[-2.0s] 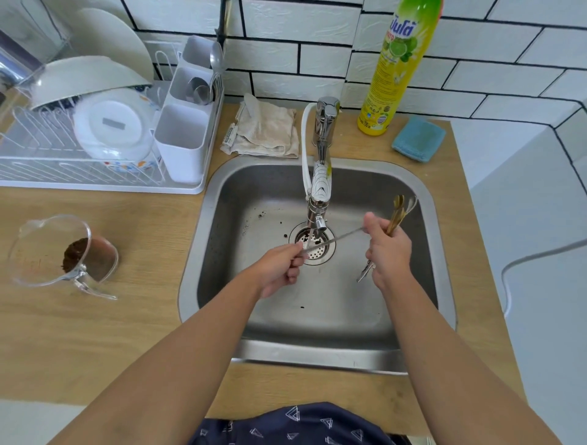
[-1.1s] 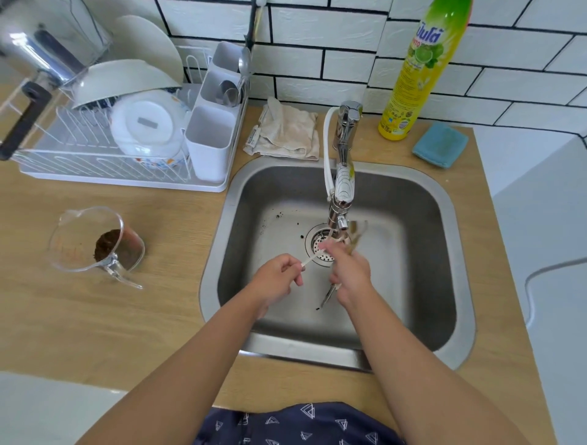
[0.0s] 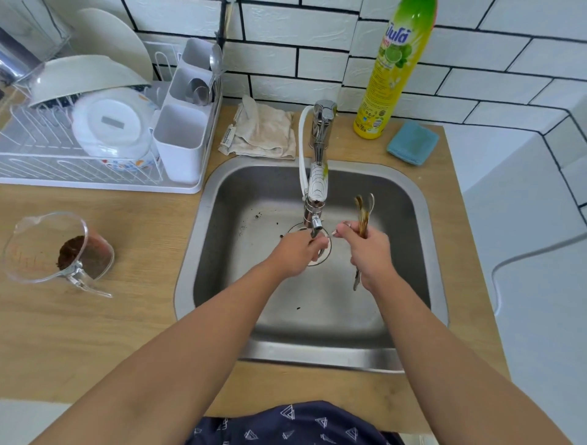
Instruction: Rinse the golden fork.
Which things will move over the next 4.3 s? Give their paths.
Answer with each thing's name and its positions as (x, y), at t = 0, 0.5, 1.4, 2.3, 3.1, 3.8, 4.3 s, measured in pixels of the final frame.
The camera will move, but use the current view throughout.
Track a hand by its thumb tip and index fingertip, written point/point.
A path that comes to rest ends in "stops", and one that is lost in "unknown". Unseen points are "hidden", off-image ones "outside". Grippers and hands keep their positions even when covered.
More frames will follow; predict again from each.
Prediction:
bunch of gold and silver cutlery: (361, 237) (388, 228) (340, 246) (339, 252) (318, 253) (286, 272) (283, 268)
small golden fork: (326, 238) (336, 233) (294, 256) (313, 262) hidden hidden hidden
left hand: (324, 237)/(319, 253) (307, 244)/(312, 253) (287, 260)/(293, 270) (303, 278)/(304, 275) (316, 253)/(315, 258) (295, 278)/(297, 284) (291, 267)/(296, 269)
right hand: (340, 225)/(339, 230) (370, 214)/(366, 219) (326, 230)/(319, 232) (334, 232)/(325, 239) (317, 233)/(300, 242) (311, 242)/(311, 231) (297, 240)/(298, 234)

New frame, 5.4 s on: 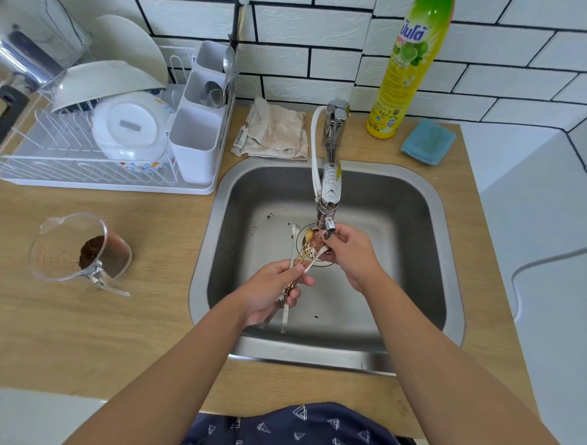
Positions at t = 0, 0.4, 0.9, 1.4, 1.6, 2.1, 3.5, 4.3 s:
bunch of gold and silver cutlery: (297, 269) (299, 271) (299, 276) (298, 277) (301, 277) (305, 269) (322, 240) (358, 232)
left hand: (304, 267)/(312, 268) (306, 270)/(310, 277) (311, 268)/(318, 273) (308, 275)/(316, 276) (309, 275)/(317, 277) (309, 272)/(308, 283) (317, 238)/(324, 251) (334, 234)/(335, 237)
right hand: (324, 235)/(317, 233) (308, 230)/(314, 234) (321, 235)/(316, 238) (314, 239)/(307, 238) (320, 237)/(312, 240) (318, 235)/(313, 236) (331, 222)/(332, 218) (369, 224)/(366, 223)

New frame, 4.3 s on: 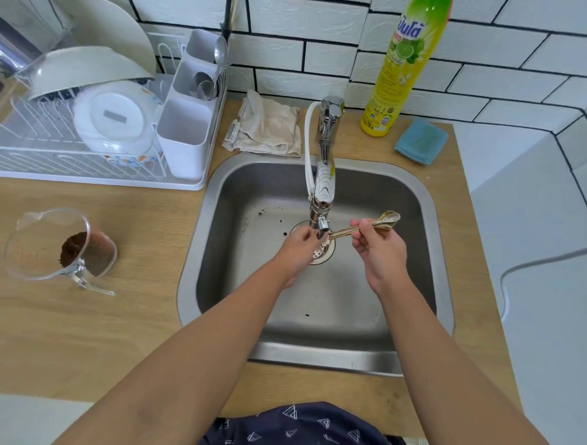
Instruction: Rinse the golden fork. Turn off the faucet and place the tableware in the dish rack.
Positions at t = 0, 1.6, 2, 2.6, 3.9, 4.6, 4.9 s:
bunch of gold and silver cutlery: (350, 231) (263, 237) (260, 246) (259, 243) (254, 239) (251, 267) (255, 235)
left hand: (327, 232)/(327, 236) (265, 248)/(260, 259) (261, 249)/(262, 265) (259, 246)/(261, 262) (262, 256)/(256, 264) (245, 275)/(243, 275) (254, 263)/(247, 263)
right hand: (361, 223)/(359, 222) (353, 264)/(361, 263) (355, 211)/(355, 204) (350, 148)/(333, 117) (367, 253)/(371, 255) (364, 260)/(362, 253) (371, 250)/(377, 254)

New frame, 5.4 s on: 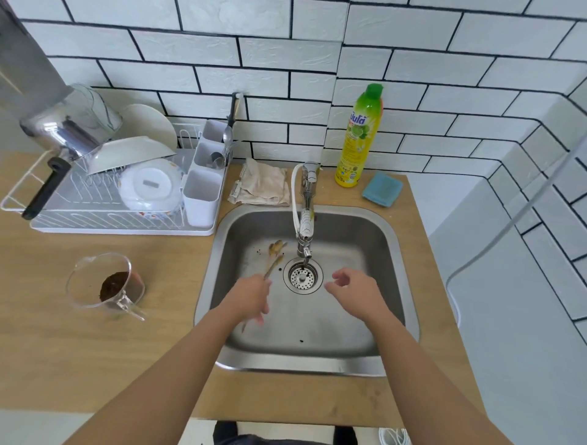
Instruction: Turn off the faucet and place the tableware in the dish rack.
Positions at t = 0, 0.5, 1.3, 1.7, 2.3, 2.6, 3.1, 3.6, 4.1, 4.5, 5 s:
bunch of gold and silver cutlery: (266, 275) (253, 285) (251, 288) (299, 291) (335, 277) (331, 277) (340, 275) (355, 218) (229, 146) (223, 169) (219, 175)
left hand: (272, 293)/(264, 299) (253, 304)/(249, 306) (253, 307)/(246, 304) (305, 295)/(302, 310) (332, 277)/(326, 301) (287, 266)/(302, 281) (263, 259)/(287, 275) (203, 212)/(235, 212) (143, 142)/(177, 151) (170, 147)/(191, 156) (169, 149)/(188, 158)
right hand: (326, 284)/(332, 280) (341, 304)/(345, 292) (338, 294)/(339, 280) (310, 275)/(307, 291) (331, 269)/(323, 276) (327, 270)/(320, 276) (329, 271)/(322, 277) (344, 212)/(334, 221) (220, 149)/(216, 157) (211, 174)/(215, 183) (204, 178)/(219, 179)

